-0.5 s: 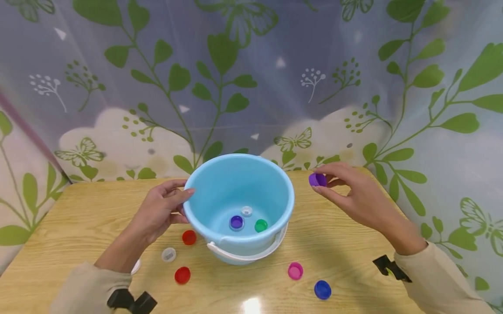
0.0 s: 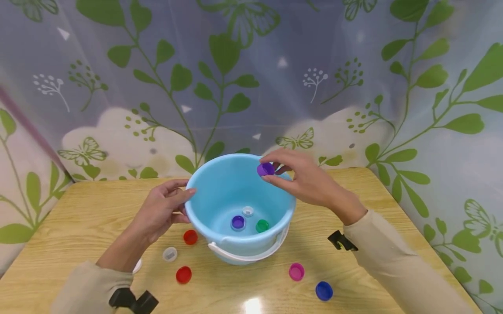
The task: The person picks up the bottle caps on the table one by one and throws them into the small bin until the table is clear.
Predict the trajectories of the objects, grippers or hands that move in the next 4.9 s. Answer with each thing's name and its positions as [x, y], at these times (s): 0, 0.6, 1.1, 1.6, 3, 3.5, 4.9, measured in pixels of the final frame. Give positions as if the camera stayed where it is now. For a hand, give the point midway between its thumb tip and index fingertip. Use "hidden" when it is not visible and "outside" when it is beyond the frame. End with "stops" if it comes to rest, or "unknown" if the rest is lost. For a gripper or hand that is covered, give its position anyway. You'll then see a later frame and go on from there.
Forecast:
purple bottle cap: [266, 170] [237, 182] [239, 186] [226, 215] stops
blue bottle cap: [324, 290] [324, 290] [324, 290] [324, 290] [324, 290] [324, 290] [325, 236]
right hand: [262, 174] [234, 184] [236, 188] [239, 182] [324, 234] [317, 287] [319, 236]

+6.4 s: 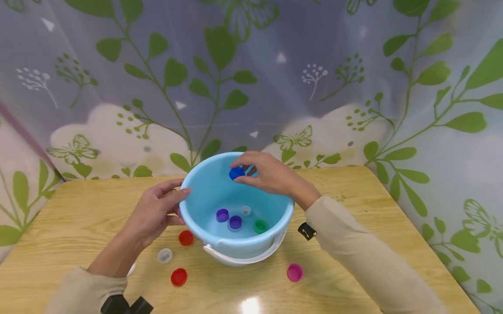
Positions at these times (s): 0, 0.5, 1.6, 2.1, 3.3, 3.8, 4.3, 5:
blue bottle cap: [237, 173] [236, 191] [233, 211] stops
pink bottle cap: [295, 273] [295, 273] [295, 273] [295, 273] [297, 275] [298, 276] [298, 276] [305, 223]
right hand: [235, 174] [236, 174] [256, 149] [302, 194] [293, 272] [291, 273] [293, 273] [300, 226]

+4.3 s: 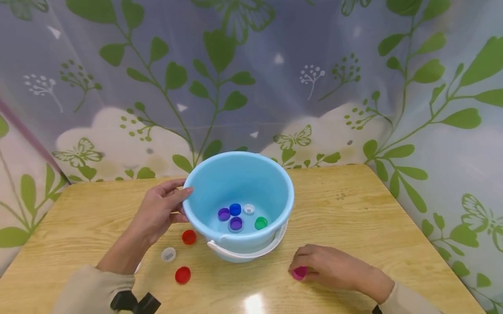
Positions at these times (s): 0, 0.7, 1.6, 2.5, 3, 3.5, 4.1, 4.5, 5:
pink bottle cap: [299, 272] [304, 219] [259, 175] [262, 224] stops
left hand: [197, 185] [196, 185] [196, 186] [196, 185] [196, 185] [197, 185] [197, 185] [195, 186] [169, 200]
right hand: [294, 270] [299, 223] [255, 178] [258, 182] [266, 170] [285, 174] [282, 179] stops

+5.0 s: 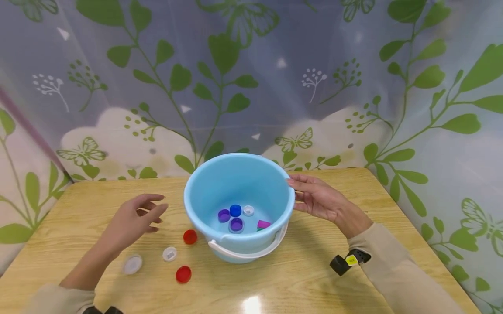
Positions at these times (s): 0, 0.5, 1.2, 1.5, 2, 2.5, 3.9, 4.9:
large white bottle cap: [133, 264] [133, 264] [132, 262] [132, 263] [132, 260] [137, 218] [228, 199] hidden
left hand: [171, 199] [149, 234] [149, 256] [148, 258] [147, 254] [152, 212] [236, 201] [237, 201]

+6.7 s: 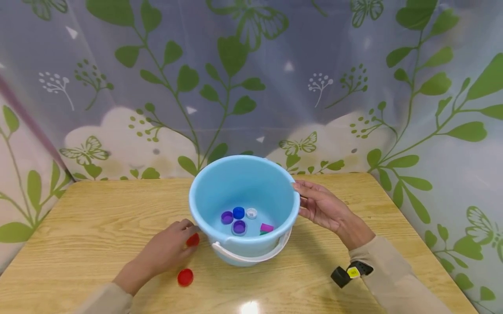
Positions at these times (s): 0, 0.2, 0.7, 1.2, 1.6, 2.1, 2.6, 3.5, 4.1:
red bottle cap: [193, 240] [193, 242] [193, 242] [192, 242] [166, 212] [176, 169] [237, 189] [237, 207] hidden
left hand: [202, 235] [202, 239] [201, 239] [200, 238] [177, 212] [186, 172] [243, 192] [242, 206] [242, 194]

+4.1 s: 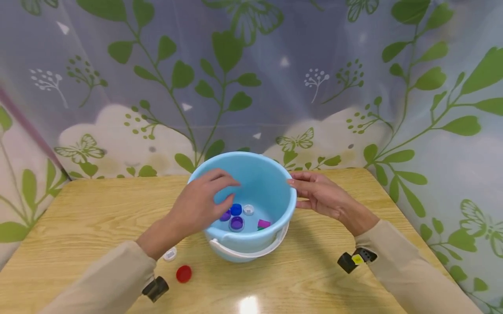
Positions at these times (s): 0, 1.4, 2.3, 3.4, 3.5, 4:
small white bottle cap: [170, 254] [170, 254] [169, 255] [197, 177] [209, 181] [262, 210]
left hand: [238, 190] [181, 247] [182, 251] [205, 181] [216, 184] [268, 208]

